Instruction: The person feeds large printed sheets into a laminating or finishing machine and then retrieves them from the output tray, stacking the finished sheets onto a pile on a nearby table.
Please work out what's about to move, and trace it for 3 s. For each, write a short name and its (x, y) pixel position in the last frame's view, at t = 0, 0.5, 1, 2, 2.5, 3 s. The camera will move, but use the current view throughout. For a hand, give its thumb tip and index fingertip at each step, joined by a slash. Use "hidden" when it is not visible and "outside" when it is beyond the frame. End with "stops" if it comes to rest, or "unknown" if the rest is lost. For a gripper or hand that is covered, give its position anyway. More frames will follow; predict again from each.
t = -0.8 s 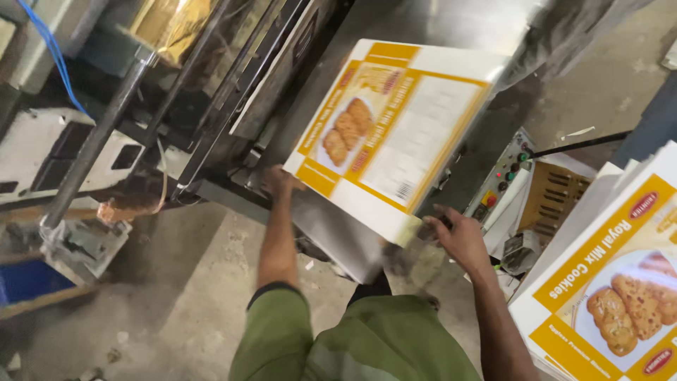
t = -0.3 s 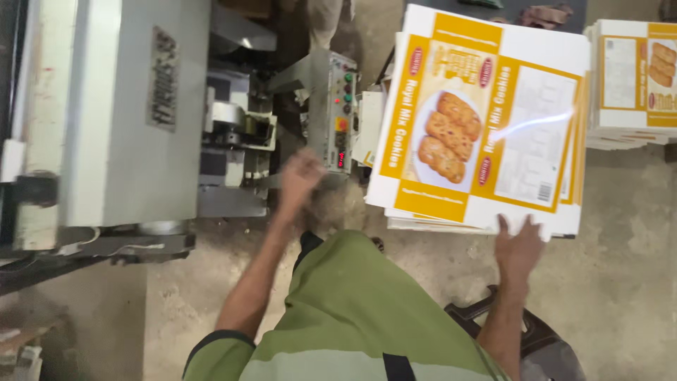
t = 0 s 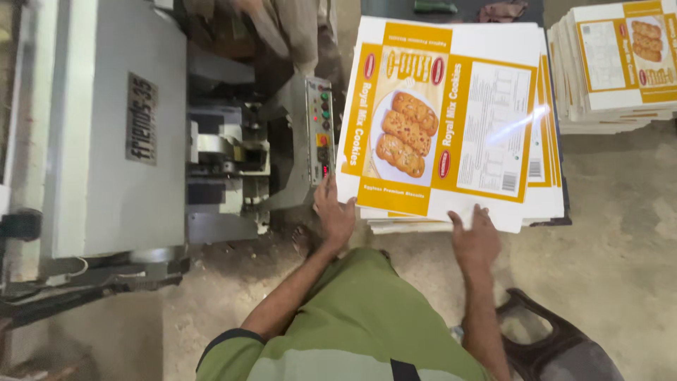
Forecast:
printed cookie box sheet: (136, 157) (72, 171) hidden hidden hidden hidden
printed cookie box sheet: (439, 122) (311, 112) (214, 130) hidden hidden (116, 61)
printed cookie box sheet: hidden (502, 138) (502, 138) (420, 114) (361, 94) (251, 131)
left hand: (353, 203)/(335, 184) (209, 163)/(193, 139) (170, 209)/(163, 201) (336, 178)/(323, 163) (255, 129)/(244, 106) (199, 210)/(190, 200)
right hand: (452, 218)/(478, 210) (418, 187)/(422, 177) (287, 179)/(298, 165) (424, 208)/(451, 197) (449, 172)/(445, 165) (312, 169)/(323, 156)

